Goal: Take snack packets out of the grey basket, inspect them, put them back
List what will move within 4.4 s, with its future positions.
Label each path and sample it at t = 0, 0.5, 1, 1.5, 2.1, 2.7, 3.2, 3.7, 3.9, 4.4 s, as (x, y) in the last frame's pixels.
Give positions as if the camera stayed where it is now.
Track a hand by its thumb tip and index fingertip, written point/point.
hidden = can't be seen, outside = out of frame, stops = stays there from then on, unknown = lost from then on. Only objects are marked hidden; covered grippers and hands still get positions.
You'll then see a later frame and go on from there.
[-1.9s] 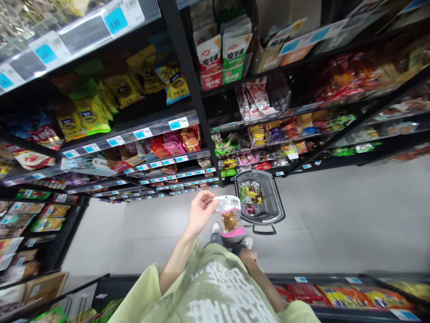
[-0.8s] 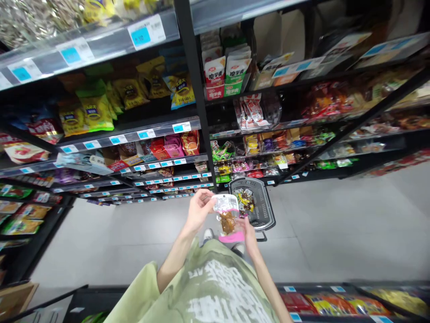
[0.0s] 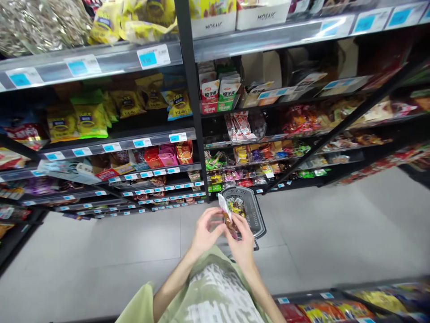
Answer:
clear snack packet with pink edge: (228, 217) (219, 226) (235, 221) (253, 230) (270, 242) (283, 243) (285, 241) (276, 211) (272, 201) (262, 190)
left hand: (225, 224)/(222, 212) (219, 219)/(223, 218) (236, 230)/(233, 219) (255, 238)/(247, 226) (270, 245)/(265, 237) (281, 247)/(279, 237) (290, 244)/(285, 231) (276, 211)/(274, 203) (272, 202)/(272, 195) (260, 194)/(266, 185)
right hand: (225, 227)/(227, 213) (226, 225)/(226, 223) (238, 224)/(240, 231) (257, 233)/(257, 237) (272, 254)/(271, 248) (283, 260)/(285, 245) (289, 239)/(279, 234) (279, 208)/(273, 207) (276, 198)/(270, 198) (262, 185)/(259, 188)

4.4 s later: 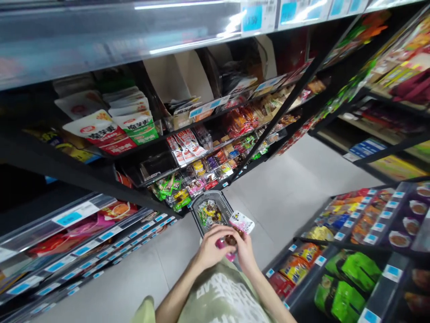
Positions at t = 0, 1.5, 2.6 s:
clear snack packet with pink edge: (233, 236) (256, 223) (236, 214)
left hand: (233, 245)/(236, 231) (254, 224)/(250, 219) (235, 220)/(230, 212)
right hand: (231, 227)/(229, 229) (263, 224)/(260, 219) (247, 223)/(247, 223)

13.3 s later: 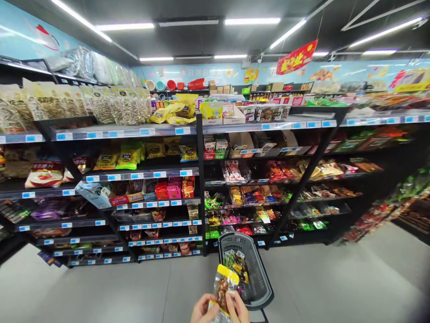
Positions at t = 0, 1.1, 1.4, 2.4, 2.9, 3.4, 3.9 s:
clear snack packet with yellow edge: (223, 292) (236, 296) (242, 302) (229, 302) (219, 294) (233, 308) (234, 308)
left hand: (216, 304)/(216, 301) (219, 291)/(221, 293) (224, 293)/(224, 295) (228, 299)/(225, 300) (219, 292)/(215, 295) (230, 300)/(228, 310) (227, 295)/(229, 302)
right hand: (226, 295)/(224, 295) (236, 305)/(239, 298) (239, 309)/(243, 305) (238, 313)/(233, 310) (235, 310)/(225, 307) (238, 300)/(240, 310) (239, 300)/(240, 307)

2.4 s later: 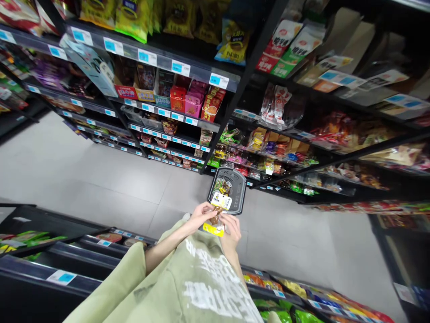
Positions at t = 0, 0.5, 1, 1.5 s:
clear snack packet with yellow edge: (217, 214) (210, 207) (218, 218) (218, 218)
left hand: (217, 214)/(213, 212) (212, 207)/(206, 206) (218, 214)/(213, 217) (217, 211)/(215, 212)

